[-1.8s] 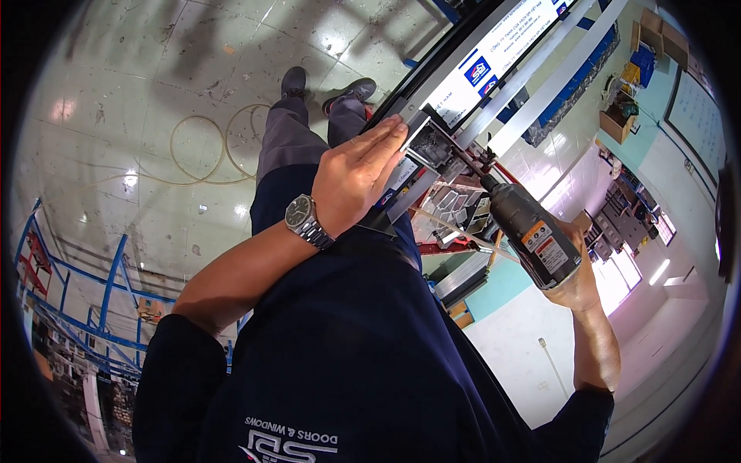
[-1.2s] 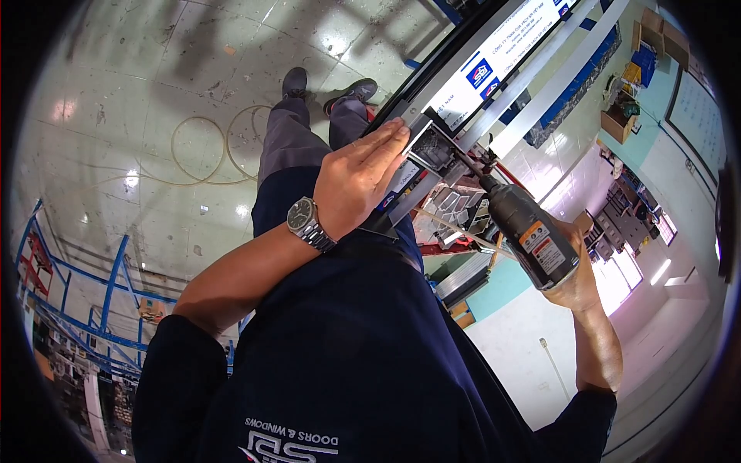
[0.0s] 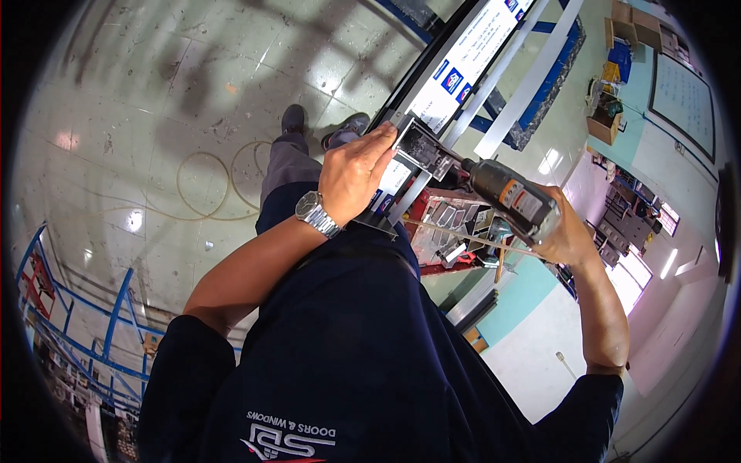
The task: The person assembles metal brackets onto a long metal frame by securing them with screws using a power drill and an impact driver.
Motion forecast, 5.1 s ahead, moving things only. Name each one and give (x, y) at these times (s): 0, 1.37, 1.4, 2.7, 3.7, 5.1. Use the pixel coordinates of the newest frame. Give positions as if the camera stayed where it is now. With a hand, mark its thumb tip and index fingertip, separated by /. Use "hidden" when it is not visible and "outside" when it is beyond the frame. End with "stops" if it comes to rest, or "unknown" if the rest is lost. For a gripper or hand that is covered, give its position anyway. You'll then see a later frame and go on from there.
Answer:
grey pneumatic impact driver: (514, 200) (491, 231) (493, 229) (514, 208) (526, 195) (505, 160)
right hand: (510, 240)/(521, 189) (485, 262)/(494, 229) (487, 264)/(498, 227) (496, 239)/(502, 217) (511, 229)/(512, 199) (496, 200)/(495, 159)

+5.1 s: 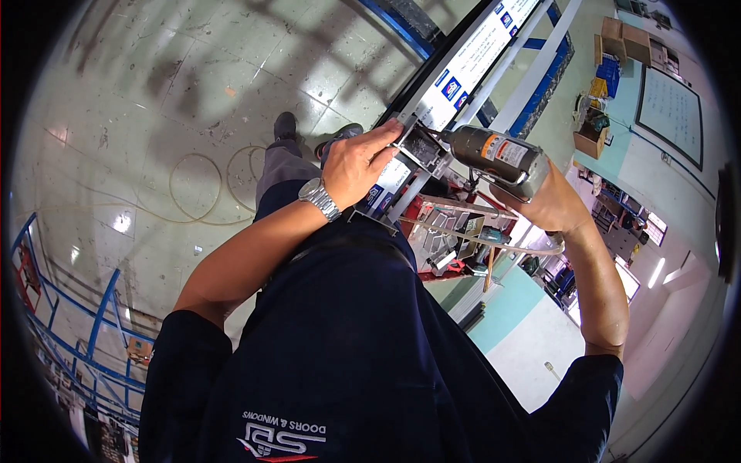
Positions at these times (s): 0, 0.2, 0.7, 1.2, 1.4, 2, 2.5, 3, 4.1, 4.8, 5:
grey pneumatic impact driver: (500, 157) (501, 159) (487, 189) (477, 188) (477, 189) (486, 192) (439, 265) (421, 254) (427, 262) stops
long aluminium two-rail jig frame: (431, 135) (428, 135) (426, 134) (428, 135) (430, 134) (418, 130) (400, 114) (393, 107) (386, 126) (382, 103) (384, 107)
left hand: (394, 150)/(400, 128) (394, 150)/(399, 127) (395, 148)/(399, 128) (390, 153)/(400, 127) (391, 153)/(402, 126) (382, 146)/(394, 118) (363, 137)/(351, 122) (367, 145)/(342, 136) (366, 164)/(340, 148) (352, 153)/(322, 129) (358, 155)/(322, 141)
right hand: (493, 194)/(491, 157) (493, 201)/(491, 167) (474, 226)/(474, 201) (478, 233)/(481, 184) (486, 221)/(480, 182) (478, 229)/(482, 202) (423, 273)/(437, 267) (411, 266)/(429, 259) (376, 180)/(392, 184) (361, 162)/(373, 160) (359, 159)/(370, 160)

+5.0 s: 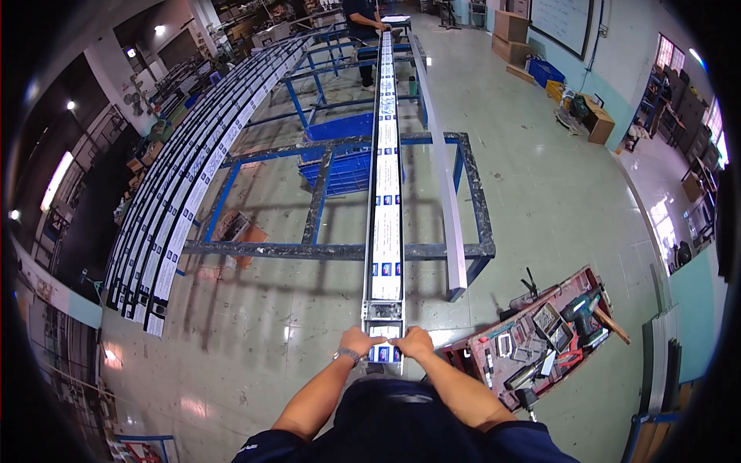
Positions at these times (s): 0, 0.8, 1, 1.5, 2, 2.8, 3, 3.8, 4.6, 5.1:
long aluminium two-rail jig frame: (383, 303) (384, 299) (383, 298) (384, 297) (380, 297) (382, 301) (382, 296) (285, 312) (245, 314) (249, 319)
left hand: (386, 339)/(365, 343) (384, 326)/(368, 330) (385, 326)/(372, 334) (384, 326)/(371, 333) (377, 321)/(374, 324) (372, 319)/(375, 331) (371, 319)/(374, 330) (276, 330)/(279, 337) (233, 322)/(226, 314) (321, 348)/(315, 334)
right hand: (390, 341)/(406, 338) (396, 328)/(412, 329) (393, 326)/(409, 332) (390, 325)/(410, 326) (399, 324)/(397, 330) (401, 326)/(395, 331) (400, 326)/(394, 331) (347, 357)/(353, 363) (444, 389)/(449, 390) (501, 382)/(514, 373)

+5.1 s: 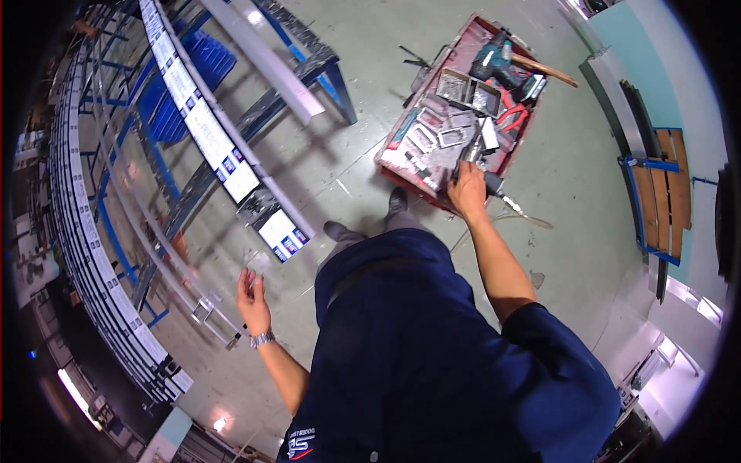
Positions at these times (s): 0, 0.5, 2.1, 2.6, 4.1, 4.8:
grey pneumatic impact driver: (472, 160) (468, 168) (207, 155) (175, 180) (465, 191) (459, 167)
left hand: (256, 278)/(245, 269) (286, 274)/(279, 265) (248, 192)/(247, 192) (275, 273)/(280, 269) (242, 256)/(240, 250) (280, 247)/(277, 242)
right hand: (454, 183)/(462, 167) (482, 186)/(492, 164) (213, 180)/(208, 170) (186, 197)/(188, 189) (477, 210)/(478, 183) (478, 156)/(481, 148)

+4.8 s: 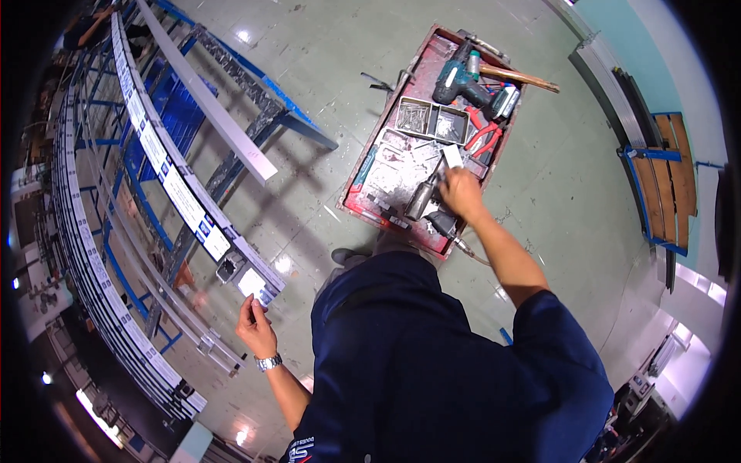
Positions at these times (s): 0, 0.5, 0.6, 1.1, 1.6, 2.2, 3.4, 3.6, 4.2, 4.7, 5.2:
short hollow aluminium profile piece: (453, 157) (453, 157) (453, 157) (456, 164) (456, 158) (250, 293) (247, 311) (243, 306) (228, 276) (232, 266) (231, 269)
left hand: (254, 301)/(252, 295) (271, 321)/(268, 315) (273, 321)/(270, 315) (285, 301)/(283, 295) (298, 297)/(294, 289) (254, 303)/(235, 280) (236, 310)/(228, 294) (249, 318)/(250, 303) (237, 293)/(219, 268) (238, 282)/(220, 259) (238, 284)/(222, 262)
right hand: (443, 186)/(447, 176) (411, 194)/(420, 189) (419, 207)/(430, 194) (453, 180)/(468, 170) (461, 179)/(474, 167) (288, 293)/(274, 279) (273, 317)/(251, 293) (266, 314)/(245, 296) (252, 271)/(224, 248) (254, 263)/(236, 241) (253, 267)/(235, 243)

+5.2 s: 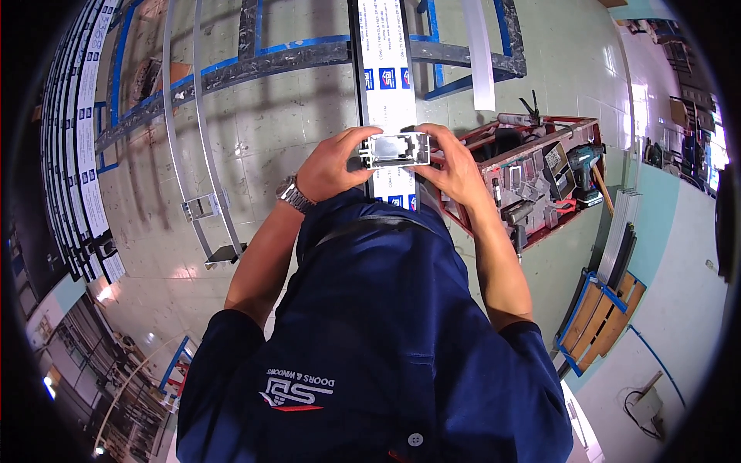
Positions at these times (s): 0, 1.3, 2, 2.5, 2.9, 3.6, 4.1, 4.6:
short hollow aluminium profile piece: (396, 150) (395, 149) (395, 149) (394, 147) (391, 147) (388, 146) (383, 145) (371, 143)
left hand: (370, 169)/(379, 131) (369, 171)/(377, 128) (368, 168)/(378, 127) (373, 167)/(378, 129) (375, 162)/(378, 127) (368, 146)/(353, 124) (356, 144)/(349, 129) (341, 139)/(338, 124)
right hand: (414, 167)/(422, 128) (416, 166)/(420, 130) (413, 164)/(416, 128) (414, 163)/(415, 127) (414, 159)/(413, 126) (414, 142)/(416, 121) (409, 167)/(409, 148) (395, 181)/(408, 151)

